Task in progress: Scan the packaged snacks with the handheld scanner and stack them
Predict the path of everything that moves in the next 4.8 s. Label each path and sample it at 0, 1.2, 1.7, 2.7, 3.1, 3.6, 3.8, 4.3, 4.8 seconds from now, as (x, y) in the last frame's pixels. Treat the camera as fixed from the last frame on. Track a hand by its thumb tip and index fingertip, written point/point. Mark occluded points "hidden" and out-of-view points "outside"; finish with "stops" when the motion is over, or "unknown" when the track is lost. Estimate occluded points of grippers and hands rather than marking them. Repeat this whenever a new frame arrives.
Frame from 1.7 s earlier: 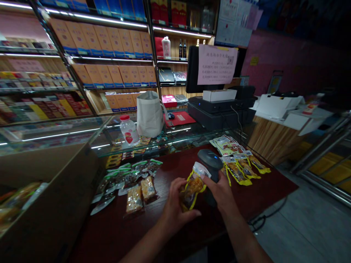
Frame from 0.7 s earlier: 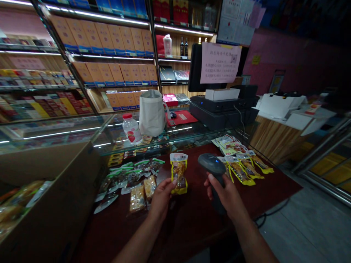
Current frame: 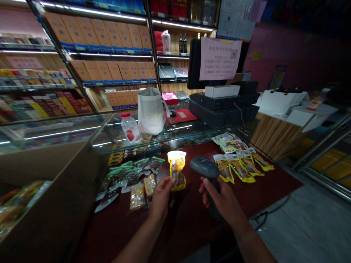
handheld barcode scanner: (208, 176) (313, 178) (314, 172) (248, 173) (235, 172) (228, 176) (218, 181) (203, 191) (205, 188)
yellow-edged snack pouch: (177, 170) (224, 163) (227, 164) (231, 170) stops
clear-wrapped golden pastry: (150, 186) (150, 186) (150, 186) (150, 186) (150, 186) (154, 187) (164, 191) (188, 208) (186, 205)
left hand: (177, 179)/(175, 177) (240, 164)/(242, 166) (242, 180)/(229, 164) (149, 198)/(137, 183) (130, 212)/(125, 200) (157, 194)/(146, 182) (166, 198)/(157, 187) (203, 229)/(185, 194) (179, 203)/(174, 197)
right hand: (204, 179)/(201, 183) (315, 178)/(292, 175) (315, 172)/(294, 170) (245, 174)/(238, 176) (232, 175)/(227, 176) (223, 179)/(220, 182) (214, 184)/(211, 185) (196, 209)/(200, 194) (197, 205)/(202, 198)

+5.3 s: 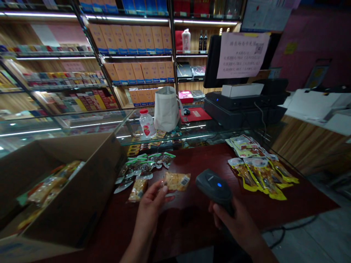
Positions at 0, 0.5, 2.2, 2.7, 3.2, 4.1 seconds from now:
handheld barcode scanner: (216, 192) (210, 197) hidden hidden (206, 195) (214, 194)
clear-wrapped golden pastry: (177, 181) (177, 177) (226, 150) stops
clear-wrapped golden pastry: (138, 189) (138, 189) (138, 189) (141, 188) (189, 202) (198, 211)
left hand: (169, 186)/(165, 180) (170, 181)/(165, 176) (218, 150)/(214, 147) (140, 195)/(135, 184) (196, 207)/(182, 189) (186, 201)/(185, 199)
right hand: (211, 203)/(213, 206) (208, 212)/(207, 206) unknown

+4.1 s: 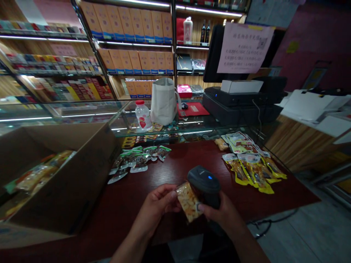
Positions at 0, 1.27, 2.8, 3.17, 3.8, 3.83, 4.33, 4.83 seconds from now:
handheld barcode scanner: (206, 187) (222, 197) hidden hidden (209, 185) (209, 184) (210, 182) (214, 193)
clear-wrapped golden pastry: (189, 202) (181, 174) (212, 147) stops
clear-wrapped golden pastry: hidden hidden (3, 187) (19, 193) (86, 153) (106, 161) (184, 190) (170, 180)
left hand: (179, 193)/(178, 191) (167, 176)/(165, 176) (22, 158)/(30, 155) (31, 184)/(25, 188) (95, 163)/(80, 153) (111, 170)/(100, 159) (185, 206)/(174, 182) (164, 186)/(157, 177)
right hand: (199, 206)/(201, 193) (223, 211)/(225, 216) unknown

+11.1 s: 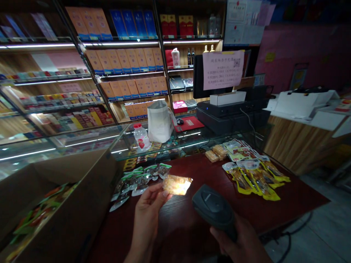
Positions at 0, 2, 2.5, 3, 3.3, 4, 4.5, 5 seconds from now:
handheld barcode scanner: (215, 210) hidden hidden (217, 199) (219, 190) (221, 195) (219, 197) (216, 200)
clear-wrapped golden pastry: (177, 185) (210, 153) stops
clear-wrapped golden pastry: hidden hidden (29, 233) (146, 189) (192, 215) (198, 219) (200, 221) (191, 213)
left hand: (167, 191)/(162, 186) (39, 203)/(33, 197) (35, 212)/(28, 210) (142, 205)/(135, 191) (185, 237)/(187, 228) (192, 227)/(191, 220) (186, 236)/(185, 222) (181, 214)/(183, 201)

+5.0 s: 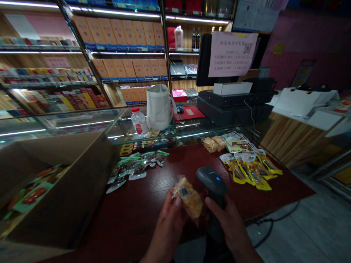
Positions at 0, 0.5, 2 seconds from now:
handheld barcode scanner: (213, 188) (217, 185) (222, 194)
clear-wrapped golden pastry: (188, 198) (194, 213) (187, 165)
left hand: (179, 199)/(180, 187) (187, 220)/(195, 207) (184, 163)/(180, 160)
right hand: (205, 197)/(206, 195) (205, 196)/(206, 192) (220, 202)/(222, 212)

